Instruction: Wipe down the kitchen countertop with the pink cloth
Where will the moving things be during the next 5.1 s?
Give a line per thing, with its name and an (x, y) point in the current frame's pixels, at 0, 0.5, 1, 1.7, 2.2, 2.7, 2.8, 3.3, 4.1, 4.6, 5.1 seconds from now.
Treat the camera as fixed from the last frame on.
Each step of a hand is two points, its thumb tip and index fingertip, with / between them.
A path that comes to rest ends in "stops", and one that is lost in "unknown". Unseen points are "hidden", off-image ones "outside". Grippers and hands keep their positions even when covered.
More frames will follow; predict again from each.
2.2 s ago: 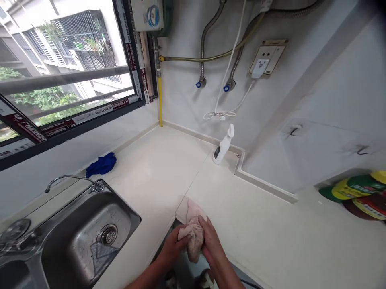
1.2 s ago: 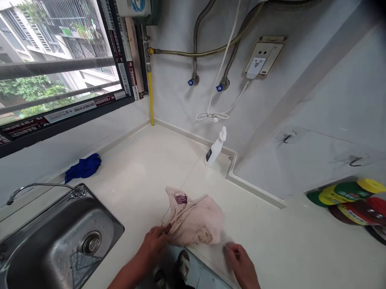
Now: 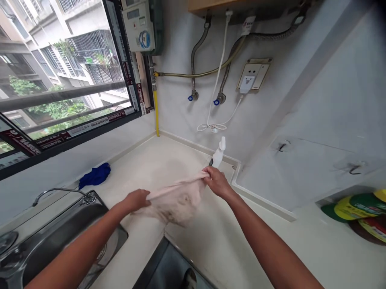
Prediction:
pink cloth: (175, 201) (188, 159) (186, 221) (185, 219) (182, 225) (178, 212) (177, 207) (171, 169) (177, 209) (175, 209) (192, 207)
left hand: (152, 203)/(148, 200) (134, 168)/(135, 167) (151, 249)/(153, 247) (149, 231)/(153, 230) (145, 263)/(149, 249) (145, 237)/(147, 238) (143, 224)/(146, 225) (126, 173)/(133, 170) (142, 207)/(142, 201) (137, 245)/(139, 243) (145, 250)/(147, 247)
right hand: (207, 177)/(203, 175) (224, 160)/(225, 156) (223, 270)/(222, 267) (213, 254)/(213, 248) (217, 260)/(217, 252) (210, 221)/(209, 217) (210, 208)/(210, 205) (221, 159)/(216, 158) (211, 198)/(211, 194) (200, 201)/(204, 202) (207, 199)/(207, 195)

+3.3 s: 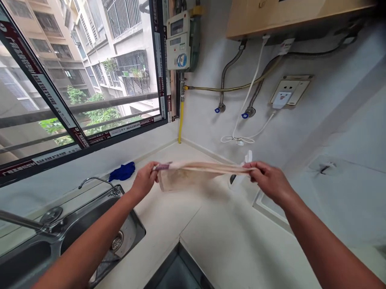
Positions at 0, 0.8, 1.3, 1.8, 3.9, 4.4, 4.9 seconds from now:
pink cloth: (196, 173) (195, 216) (192, 216) (212, 217) (236, 207) (239, 209) (241, 211)
white spray bottle: (242, 169) (242, 169) (242, 169) (242, 169) (242, 169) (240, 172) (234, 171)
left hand: (156, 171)/(161, 169) (162, 206)/(162, 200) (155, 241)/(156, 240) (162, 247)/(163, 247) (161, 240)/(163, 230) (237, 192)/(227, 173) (236, 186)/(231, 174)
right hand: (249, 171)/(243, 169) (233, 212)/(232, 207) (219, 213)/(222, 216) (229, 211)/(228, 207) (228, 212)/(236, 204) unknown

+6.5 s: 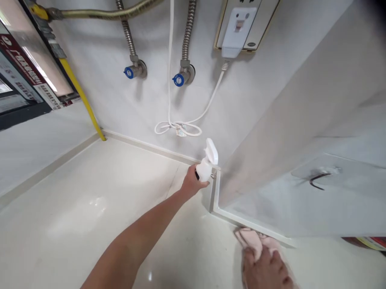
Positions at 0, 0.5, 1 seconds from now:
pink cloth: (261, 249) (187, 239) (162, 189)
white spray bottle: (206, 164) (211, 173) (211, 173)
left hand: (209, 185)/(200, 167) (162, 232)/(159, 212) outside
right hand: (251, 250)/(263, 246) (183, 257)/(186, 234) (152, 190)/(158, 183)

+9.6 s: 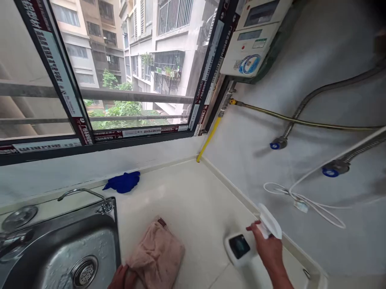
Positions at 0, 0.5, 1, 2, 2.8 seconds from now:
white spray bottle: (250, 239) (193, 215) (186, 229) (192, 212) (192, 216)
right hand: (252, 224)/(253, 225) (194, 198)/(196, 199) (183, 203)/(185, 198) (182, 185)/(184, 184) (182, 185)/(185, 184)

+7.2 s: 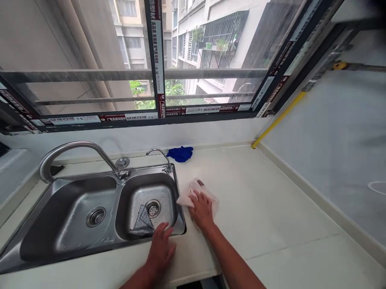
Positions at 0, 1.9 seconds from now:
pink cloth: (199, 198) outside
left hand: (170, 244)/(172, 231) (153, 255)/(155, 244)
right hand: (193, 209)/(190, 198) outside

